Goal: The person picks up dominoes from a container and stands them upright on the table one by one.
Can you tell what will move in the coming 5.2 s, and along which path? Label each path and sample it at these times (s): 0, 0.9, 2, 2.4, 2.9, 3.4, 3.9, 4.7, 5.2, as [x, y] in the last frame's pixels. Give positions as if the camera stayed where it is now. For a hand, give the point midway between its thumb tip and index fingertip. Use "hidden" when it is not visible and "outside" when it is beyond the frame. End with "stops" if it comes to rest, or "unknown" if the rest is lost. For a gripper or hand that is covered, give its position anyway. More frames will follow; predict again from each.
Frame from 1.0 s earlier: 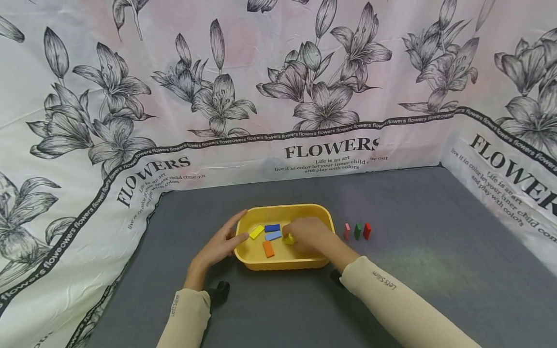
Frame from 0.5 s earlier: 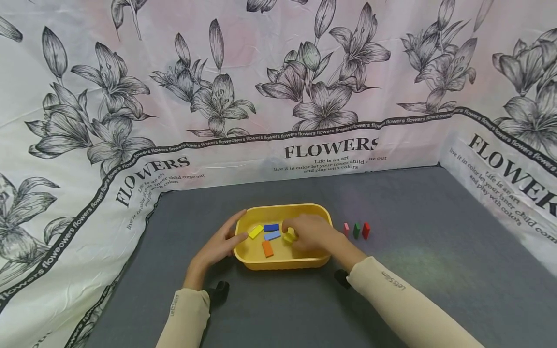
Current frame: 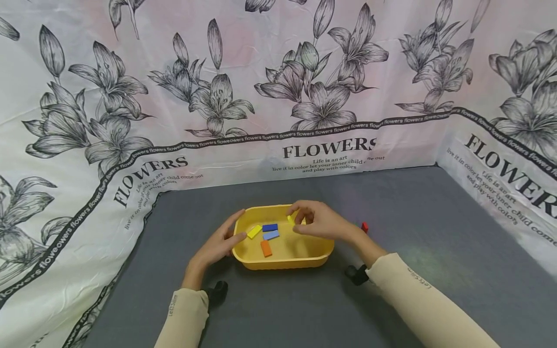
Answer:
yellow domino: [292, 221] [332, 206] [377, 218] [374, 229] stops
right hand: [294, 223] [333, 205] [377, 216] [375, 227] [375, 229] [376, 229] [375, 228] [373, 221] [359, 209]

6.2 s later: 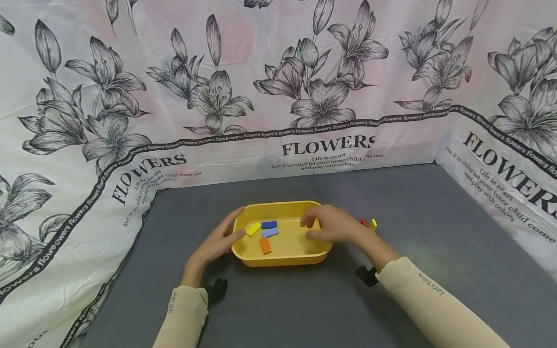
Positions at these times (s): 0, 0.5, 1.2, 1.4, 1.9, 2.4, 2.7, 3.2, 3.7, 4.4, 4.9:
orange domino: [265, 246] [265, 246] [265, 246] [265, 246] [265, 246] [264, 244] [264, 243] [266, 244] [266, 243] [277, 237] [283, 225]
right hand: [309, 230] [303, 247] [288, 249] [281, 248] [273, 246] [270, 247] [273, 245] [271, 246] [268, 244] [275, 238] [284, 226]

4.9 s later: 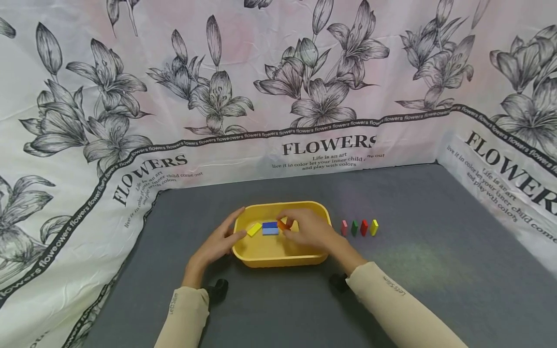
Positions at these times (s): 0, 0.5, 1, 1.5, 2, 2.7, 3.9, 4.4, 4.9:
orange domino: [284, 225] [306, 213] [334, 205] [369, 205] [389, 209] [385, 226] stops
right hand: [285, 227] [307, 215] [335, 207] [369, 205] [388, 210] [386, 223] [384, 226] [384, 224] [383, 210]

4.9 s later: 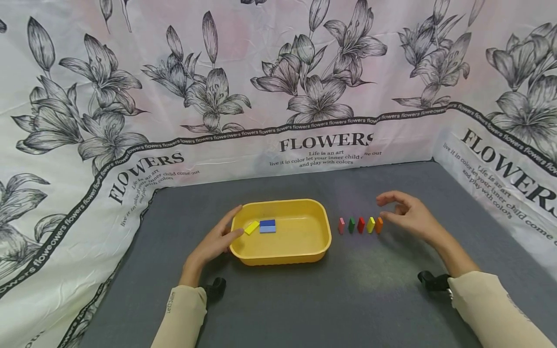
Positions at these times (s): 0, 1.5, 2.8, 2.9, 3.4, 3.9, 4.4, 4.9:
light blue domino: [267, 229] [267, 229] [267, 234] [268, 234] [270, 233] [277, 225] [287, 217] [296, 210]
right hand: [380, 208] [275, 229] [273, 234] [274, 235] [273, 234] [280, 224] [290, 218] [298, 211]

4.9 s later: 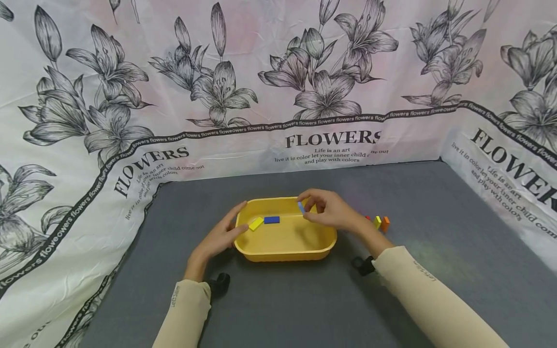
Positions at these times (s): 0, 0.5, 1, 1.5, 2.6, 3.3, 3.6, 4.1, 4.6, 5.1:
light blue domino: [302, 208] [322, 199] [364, 191] [402, 201] [395, 224] stops
right hand: [304, 209] [323, 199] [364, 191] [402, 202] [397, 222] [397, 222] [399, 222] [397, 196] [353, 198] [312, 212]

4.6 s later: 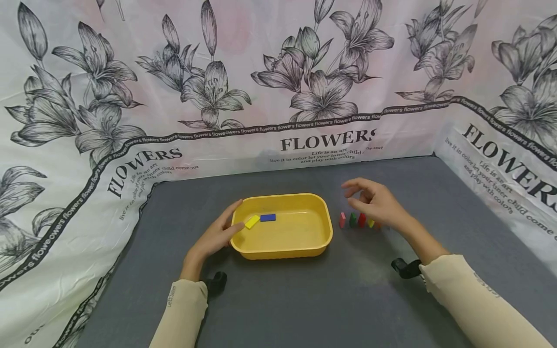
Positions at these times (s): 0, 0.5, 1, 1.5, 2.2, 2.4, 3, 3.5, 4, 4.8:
dark blue domino: [268, 217] [268, 217] [268, 217] [266, 218] [268, 220] [269, 222] [274, 221] [280, 219] [289, 207] [351, 188]
right hand: [348, 195] [307, 209] [283, 217] [271, 217] [272, 221] [273, 223] [279, 223] [280, 219] [291, 208] [352, 189]

